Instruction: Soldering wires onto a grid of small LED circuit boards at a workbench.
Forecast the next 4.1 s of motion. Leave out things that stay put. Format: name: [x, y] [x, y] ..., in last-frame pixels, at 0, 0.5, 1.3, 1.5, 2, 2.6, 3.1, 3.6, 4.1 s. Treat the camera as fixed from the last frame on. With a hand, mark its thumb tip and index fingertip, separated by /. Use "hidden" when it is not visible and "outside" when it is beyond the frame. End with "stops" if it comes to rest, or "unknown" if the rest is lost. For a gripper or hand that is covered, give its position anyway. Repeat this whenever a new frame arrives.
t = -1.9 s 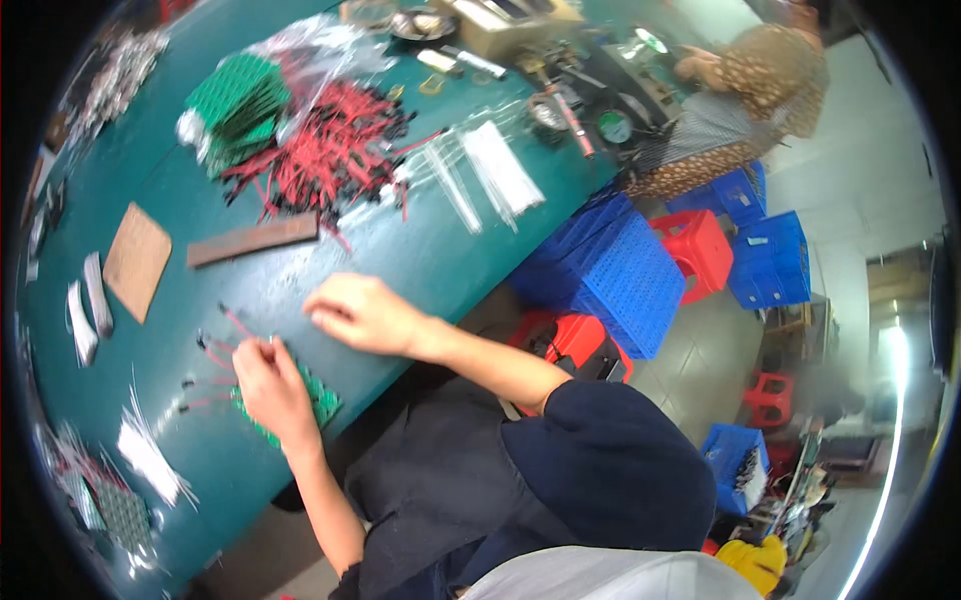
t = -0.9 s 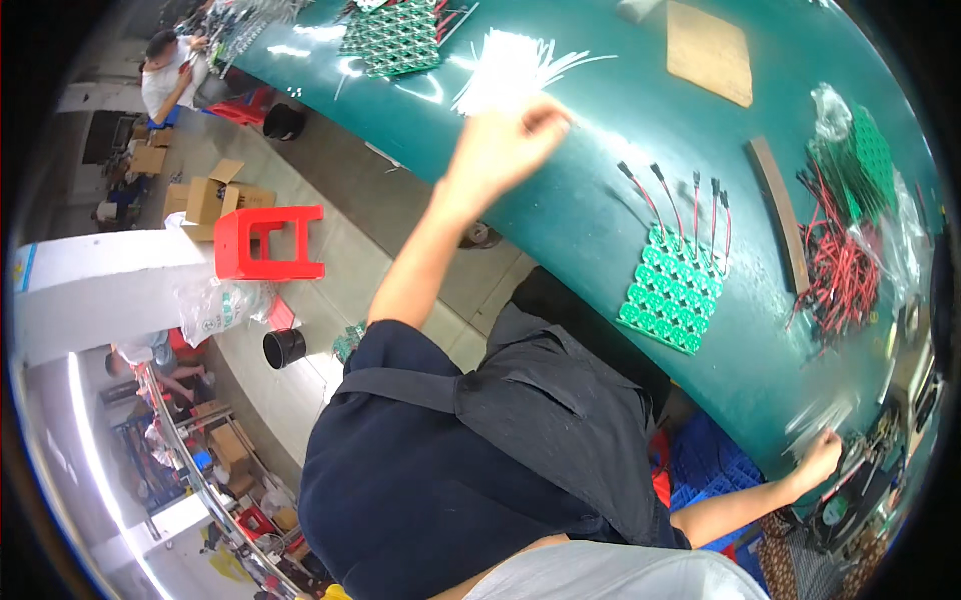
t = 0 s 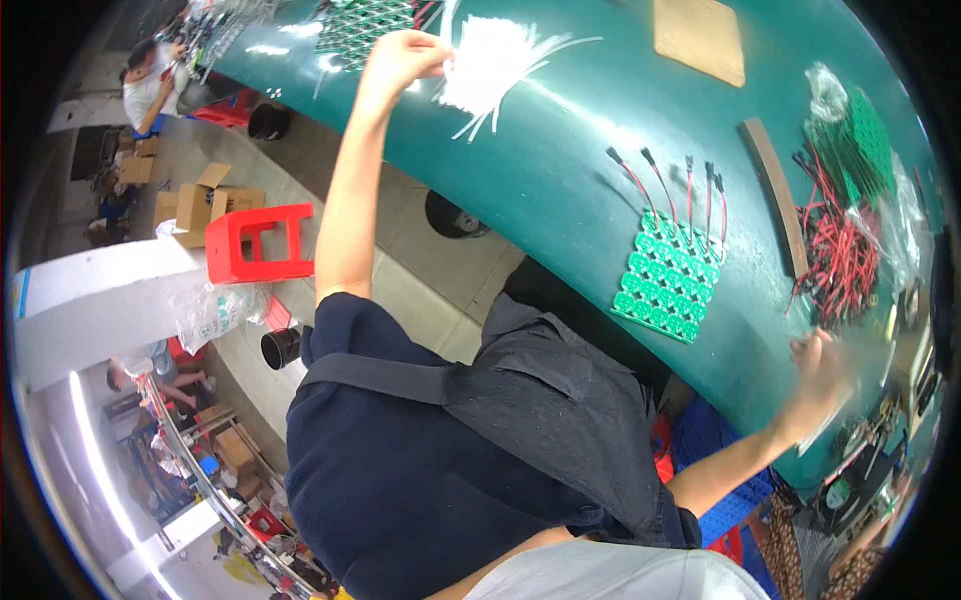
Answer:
bunch of white wires: [447, 30] [582, 133] [624, 157] [648, 180] [654, 189] [678, 190] [676, 194] [684, 185] [689, 191]
bunch of thin grey wires: [826, 345] [786, 302] [709, 223] [691, 209] [727, 231] [713, 206] [742, 230] [719, 205] [749, 239]
left hand: [448, 50]/[448, 50] [587, 172]/[590, 158] [633, 215]/[635, 202] [637, 219]/[647, 196] [650, 229]/[654, 214] [652, 226]/[661, 208] [664, 233]/[665, 219] [672, 235]/[673, 218] [685, 243]/[684, 228]
right hand: [817, 341]/[815, 332] [752, 292]/[756, 287] [661, 228]/[669, 218] [659, 224]/[669, 206] [680, 235]/[690, 227] [674, 234]/[686, 225] [693, 240]/[704, 233] [685, 240]/[698, 228] [706, 248]/[717, 245]

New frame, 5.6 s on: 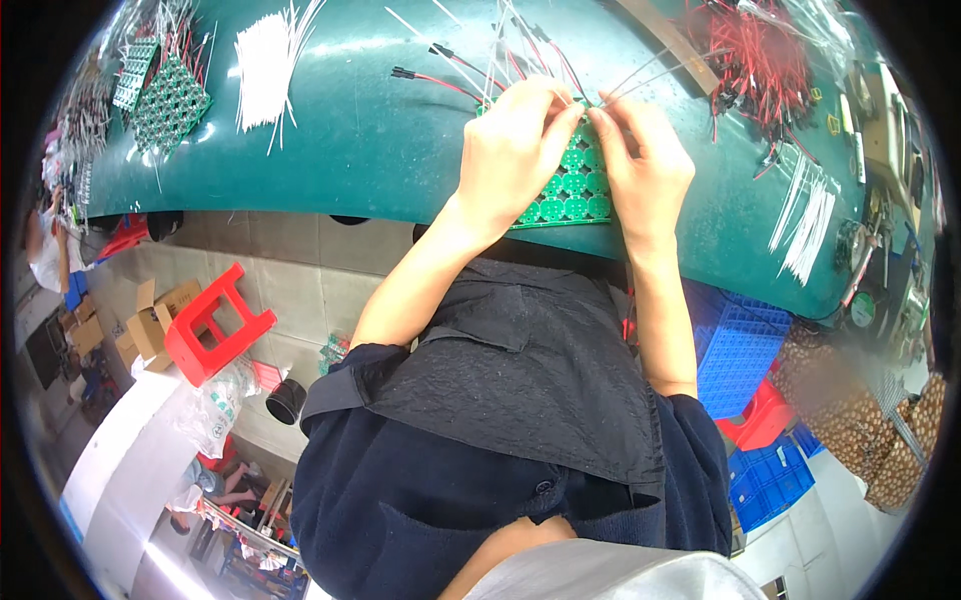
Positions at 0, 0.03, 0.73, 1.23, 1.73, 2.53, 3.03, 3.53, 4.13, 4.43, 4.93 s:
bunch of white wires: [529, 52] [528, 53] [466, 42] stops
red-black wire with connector: hidden hidden [713, 116] [609, 152] [580, 179] [538, 121] [547, 123] [553, 76] stops
red-black wire with connector: hidden hidden hidden [708, 127] [708, 127] [704, 139] [702, 146] [701, 164] [525, 94] [505, 103] [510, 129]
left hand: [578, 113]/[565, 99] [579, 113]/[566, 98] [619, 174]/[612, 148] [601, 186]/[593, 164] [559, 168]/[556, 150] [561, 128]/[562, 111] [560, 129]/[556, 114] [565, 122]/[548, 102] [553, 144]/[550, 135] [537, 122]/[530, 113] [538, 126]/[532, 120]
right hand: [600, 113]/[610, 97] [603, 115]/[613, 97] [715, 139]/[729, 150] [618, 206]/[631, 201] [594, 196]/[607, 190] [658, 140]/[650, 104] [705, 154]/[708, 145] [715, 154]/[718, 139] [735, 124]/[756, 128] [745, 176]/[757, 192] [725, 147]/[724, 152]

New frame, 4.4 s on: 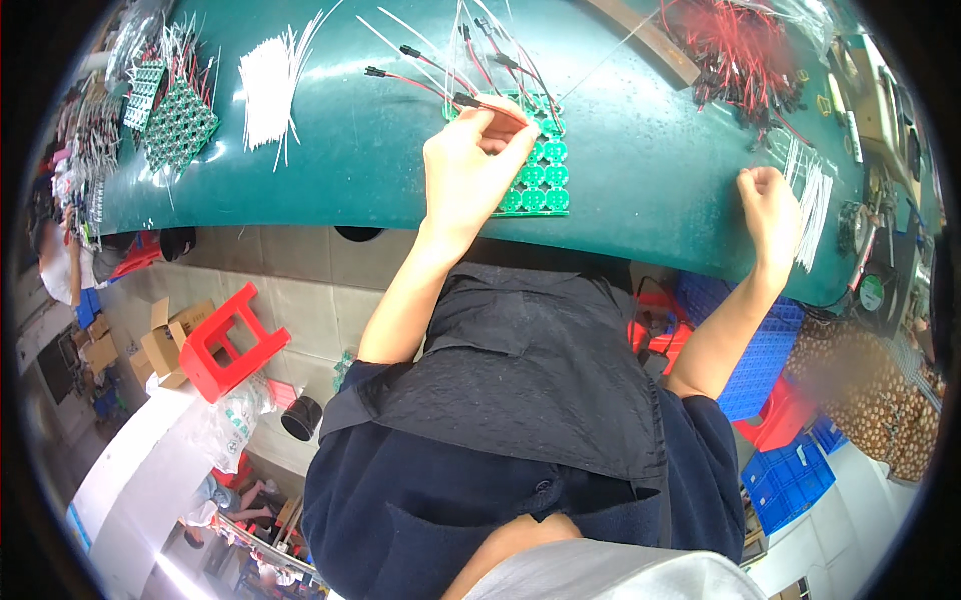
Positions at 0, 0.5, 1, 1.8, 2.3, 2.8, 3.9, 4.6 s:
red-black wire with connector: [495, 109] [502, 134] [505, 127] [523, 90] stops
red-black wire with connector: hidden [737, 124] [699, 110] [660, 110] [467, 140] [476, 142] [479, 128] [488, 85]
red-black wire with connector: hidden hidden hidden hidden hidden [748, 136] [705, 110] [586, 206]
left hand: [530, 127]/[522, 118] [531, 130]/[525, 125] [539, 129]/[529, 128] [534, 126]/[512, 121] [503, 139]/[499, 127] [506, 135]/[499, 125] [509, 132]/[496, 129] [554, 173]/[565, 155]
right hand: [742, 168]/[756, 184] [717, 138]/[717, 144] [689, 139]/[687, 127] [647, 166]/[652, 152] [642, 130]/[655, 116] [735, 146]/[744, 160] [698, 160]/[691, 165] [614, 232]/[613, 253]

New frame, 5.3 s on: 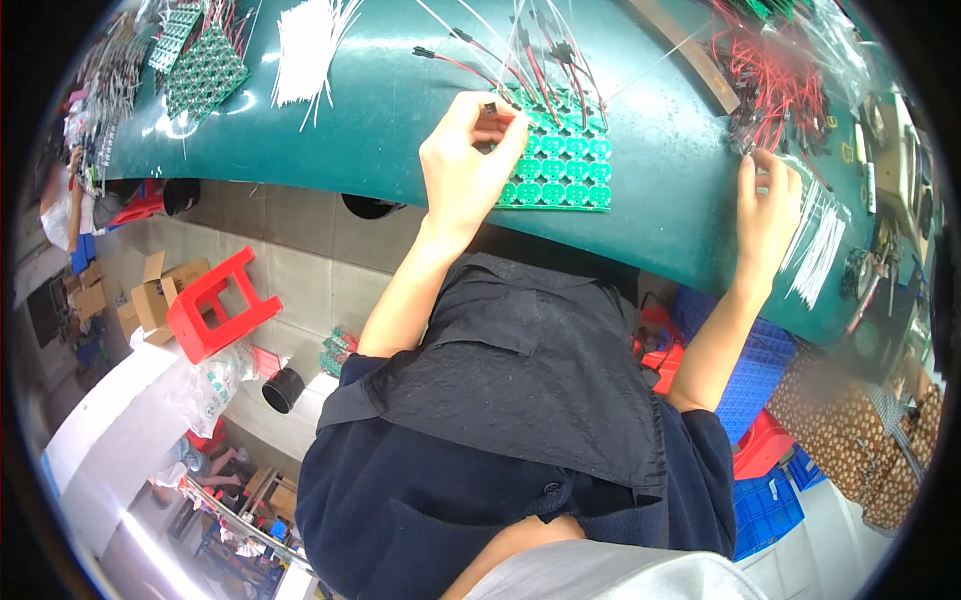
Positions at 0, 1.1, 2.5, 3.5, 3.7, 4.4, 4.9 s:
red-black wire with connector: [499, 117] [505, 69] [505, 69] hidden hidden hidden hidden
red-black wire with connector: [754, 144] [628, 172] [470, 119] [457, 133] [437, 120] [469, 114] hidden
left hand: [523, 122]/[508, 108] [585, 185]/[594, 150] [504, 126]/[498, 116] [482, 129]/[474, 120] [466, 124]/[462, 111] [495, 119]/[476, 109] [308, 49]/[294, 59]
right hand: [747, 160]/[758, 150] [698, 159]/[673, 154] [756, 198]/[763, 189] [735, 195]/[737, 191] [726, 191]/[735, 183] [809, 258]/[807, 263] [829, 247]/[833, 257]

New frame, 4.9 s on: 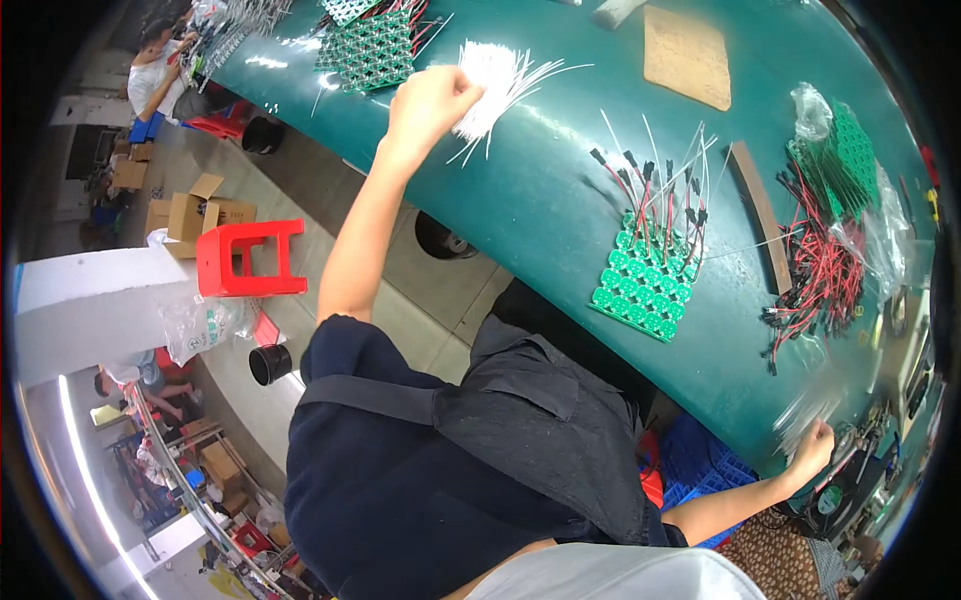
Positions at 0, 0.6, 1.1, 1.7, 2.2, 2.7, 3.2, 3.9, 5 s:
bunch of white wires: [478, 78] [463, 79] [456, 63] [560, 188] [586, 190] [580, 190] [580, 192] [640, 205] [623, 210]
bunch of thin grey wires: hidden [834, 403] [812, 383] [756, 356] [691, 263] [676, 253] [717, 270] [712, 261] [726, 267]
left hand: [481, 90]/[461, 90] [462, 81]/[458, 89] [463, 81]/[464, 85] [565, 220]/[569, 210] [610, 238]/[607, 226] [607, 235]/[606, 225] [607, 236]/[606, 226] [613, 241]/[620, 219] [627, 248]/[628, 237]
right hand: [820, 417]/[820, 425] [827, 395]/[827, 380] [794, 372]/[793, 359] [720, 324]/[724, 317] [641, 253]/[649, 246] [632, 252]/[643, 246] [661, 263]/[671, 256] [658, 258]/[667, 253] [673, 266]/[682, 259]

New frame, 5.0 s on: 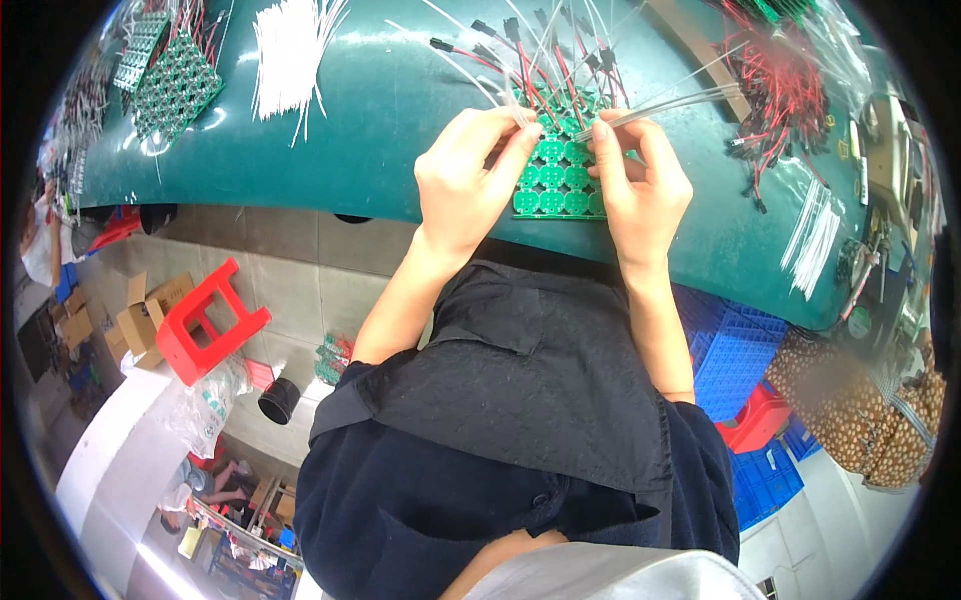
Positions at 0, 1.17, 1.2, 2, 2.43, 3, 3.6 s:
bunch of white wires: [503, 90] [531, 68] [531, 68] [550, 75] [547, 72] [550, 72] [551, 79]
bunch of thin grey wires: [664, 106] [661, 102] [661, 102] [677, 112] [683, 110] [694, 115] [698, 115]
left hand: [529, 131]/[524, 118] [538, 130]/[536, 100] [538, 129]/[536, 99] [562, 130]/[557, 112] [557, 133]/[550, 108] [577, 133]/[573, 117] [585, 136]/[580, 115]
right hand: [596, 129]/[603, 116] [595, 126]/[602, 116] [595, 126]/[602, 115] [617, 132]/[627, 119] [616, 131]/[627, 120] [625, 135]/[638, 119] [636, 132]/[646, 123]

